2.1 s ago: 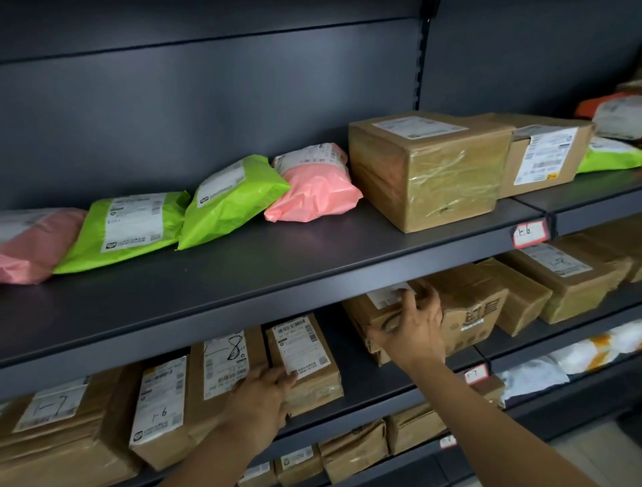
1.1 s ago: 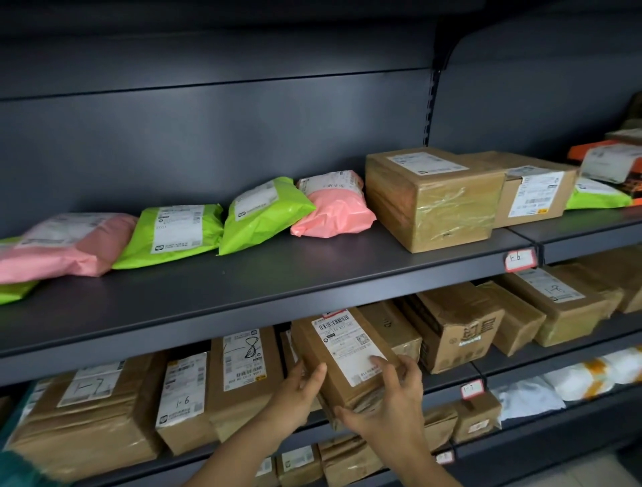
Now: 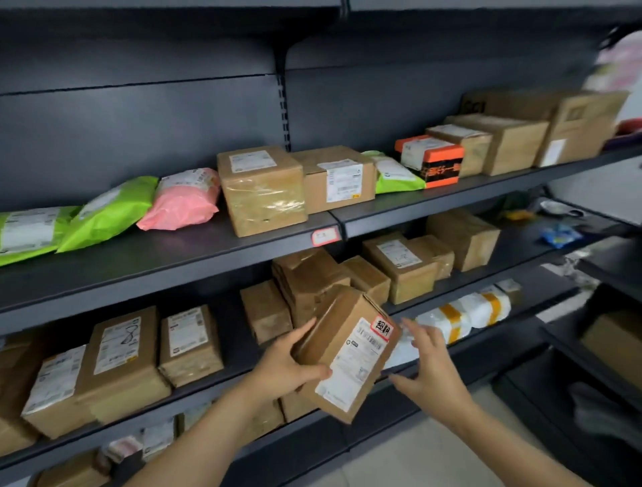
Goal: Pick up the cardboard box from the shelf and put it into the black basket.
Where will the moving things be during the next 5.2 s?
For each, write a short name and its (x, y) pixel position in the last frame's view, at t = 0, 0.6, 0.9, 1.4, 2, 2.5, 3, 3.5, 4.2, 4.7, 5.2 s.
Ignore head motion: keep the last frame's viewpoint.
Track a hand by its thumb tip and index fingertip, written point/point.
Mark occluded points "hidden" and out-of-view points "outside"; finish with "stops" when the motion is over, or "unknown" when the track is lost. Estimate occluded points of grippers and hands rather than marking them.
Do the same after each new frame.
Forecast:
flat cardboard box with large white label: (346, 351) (583, 374) outside outside hidden outside outside outside hidden hidden hidden
left hand: (334, 374)/(316, 317) (512, 371)/(512, 326) (589, 386)/(615, 345) outside outside outside outside outside outside (617, 436)/(598, 393) (270, 462)/(264, 401)
right hand: (386, 370)/(398, 311) (588, 438)/(611, 323) outside outside unknown

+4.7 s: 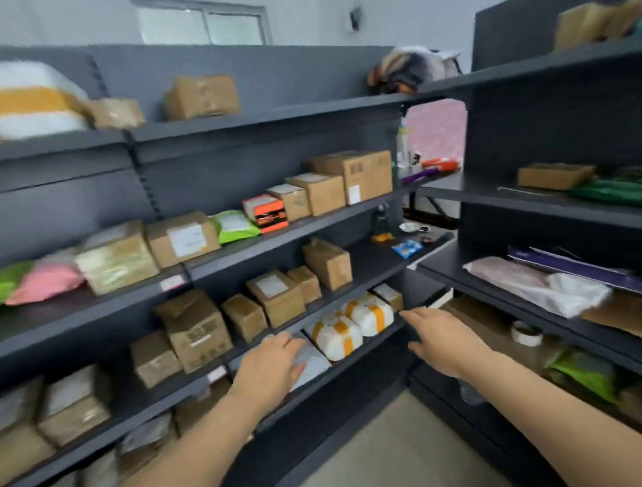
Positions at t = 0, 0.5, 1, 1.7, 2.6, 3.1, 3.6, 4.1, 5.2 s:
printed cardboard box with blue stickers: (195, 328) (195, 328) (195, 328) (195, 328) (195, 328) (195, 328) (195, 328) (191, 330) (177, 347)
small narrow taped cardboard box: (154, 358) (154, 358) (154, 358) (154, 358) (139, 374) (133, 382) (132, 374) (115, 376) (112, 376)
left hand: (303, 367)/(303, 345) (49, 435)/(57, 401) (16, 428)/(20, 404) (45, 414)/(44, 391) (62, 408)/(67, 388) (73, 402)/(77, 384) (77, 399)/(81, 380) (107, 382)/(118, 363) (146, 355)/(148, 344)
right hand: (404, 338)/(396, 307) (170, 382)/(169, 343) (119, 385)/(110, 356) (113, 382)/(121, 357) (108, 392)/(137, 350) (114, 392)/(141, 347) (109, 392)/(142, 355) (143, 356)/(145, 334) (166, 333)/(181, 311)

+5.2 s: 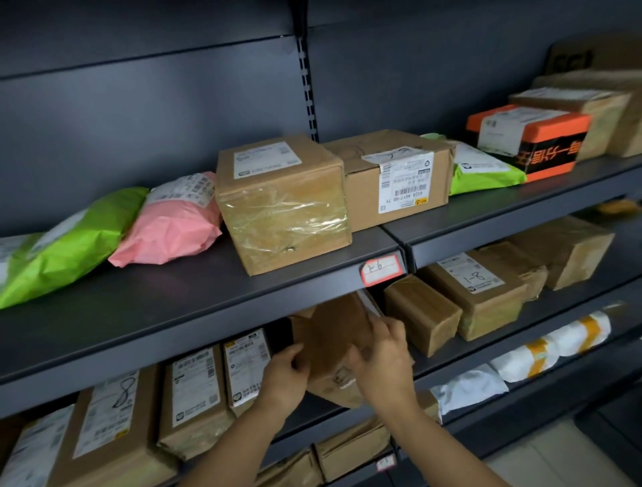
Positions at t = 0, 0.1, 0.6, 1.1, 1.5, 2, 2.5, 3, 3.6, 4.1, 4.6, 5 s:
printed cardboard box with blue stickers: (336, 346) (340, 347) (339, 351) (342, 357) (346, 396) outside hidden hidden hidden outside outside outside
left hand: (306, 362)/(303, 340) (300, 366)/(299, 346) (282, 334)/(293, 349) (321, 382)/(303, 357) (318, 457)/(304, 409) outside unknown
right hand: (348, 345)/(368, 307) (338, 357)/(352, 312) (323, 394)/(307, 385) (370, 355)/(383, 339) (377, 425)/(385, 406) outside unknown

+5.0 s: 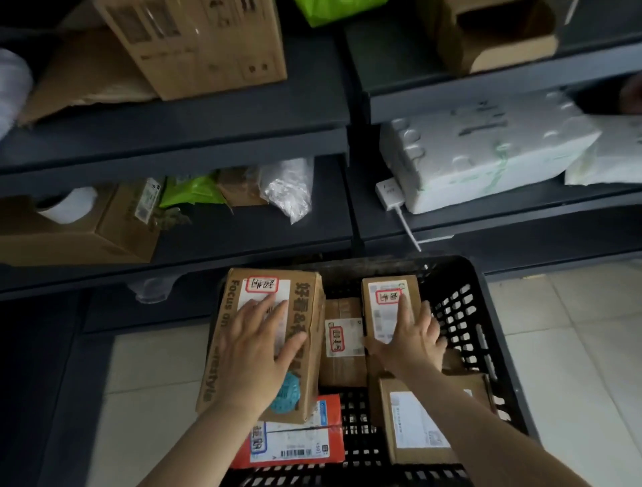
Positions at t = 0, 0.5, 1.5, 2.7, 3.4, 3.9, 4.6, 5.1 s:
printed cardboard box with blue stickers: (266, 341) (268, 342) (270, 341) (368, 341) (405, 304) (416, 308) stops
small cardboard box with red-stamped white and yellow label: (391, 311) (397, 308) (421, 451) (427, 447) (427, 447) (427, 447) (398, 433) (278, 350)
left hand: (305, 332)/(285, 294) (296, 332)/(286, 294) (255, 360)/(200, 345) (312, 329)/(295, 307) (375, 321)/(360, 272) (377, 327)/(364, 281) (357, 423)/(336, 379) (245, 336)/(241, 318)
right hand: (362, 334)/(408, 288) (376, 347)/(417, 291) (393, 430)/(389, 342) (412, 333)/(438, 302) (437, 316)/(455, 280) (438, 343)/(440, 313) (425, 442)/(436, 377) (284, 387)/(319, 301)

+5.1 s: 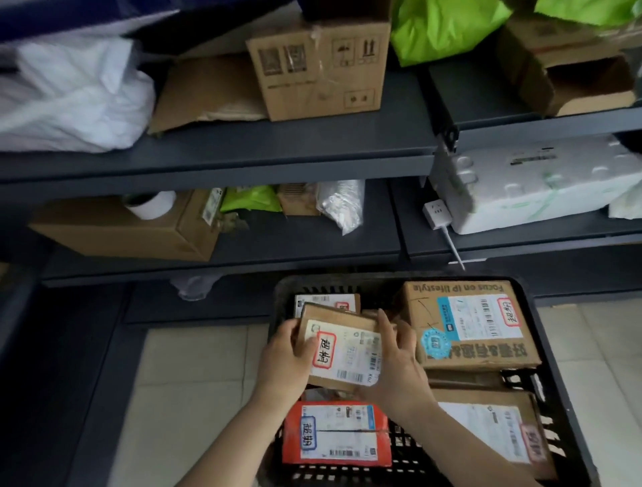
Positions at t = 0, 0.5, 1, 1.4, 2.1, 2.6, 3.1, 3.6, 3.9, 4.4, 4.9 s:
small cardboard box with red-stamped white and yellow label: (343, 349) (326, 375) (323, 374) (315, 381) hidden hidden hidden hidden hidden hidden hidden
left hand: (314, 334)/(306, 318) (307, 377)/(295, 343) (299, 378)/(294, 337) (259, 363)/(252, 339) unknown
right hand: (349, 384)/(382, 308) (346, 407)/(352, 326) (341, 407)/(343, 327) (335, 386)/(332, 311) unknown

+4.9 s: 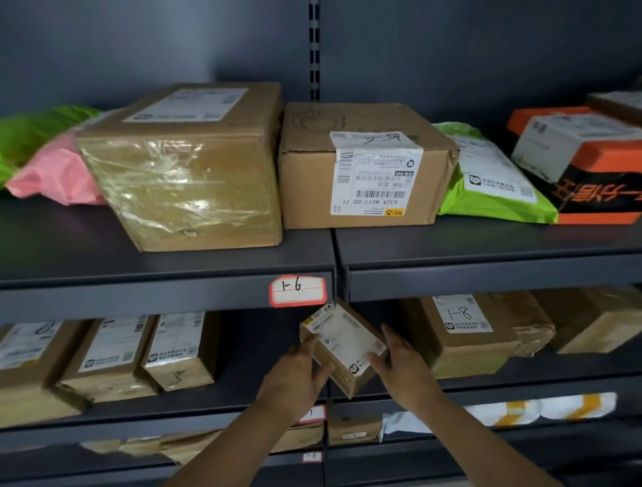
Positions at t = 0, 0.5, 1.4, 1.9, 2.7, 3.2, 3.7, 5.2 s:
small oblong cardboard box: (343, 344) (296, 341) (292, 335) stops
cardboard box with label marked 1-8: (461, 331) (461, 331) (459, 324) (450, 343) (407, 330) (412, 329) stops
small tape-wrapped cardboard box: (528, 321) (528, 321) (528, 321) (528, 321) (528, 321) (514, 311) (466, 340) (515, 333)
left hand: (333, 361)/(322, 329) (284, 369)/(294, 322) (449, 351)/(447, 318) (433, 376)/(434, 371) (420, 346)/(409, 319) (450, 340)/(431, 316) (446, 345)/(427, 326) (526, 377)/(528, 348)
right hand: (365, 348)/(382, 316) (347, 356)/(345, 321) (483, 337)/(491, 338) (477, 378)/(482, 348) (482, 339)/(489, 317) (497, 329)/(522, 314) (525, 345)/(521, 342) (545, 345)/(527, 340)

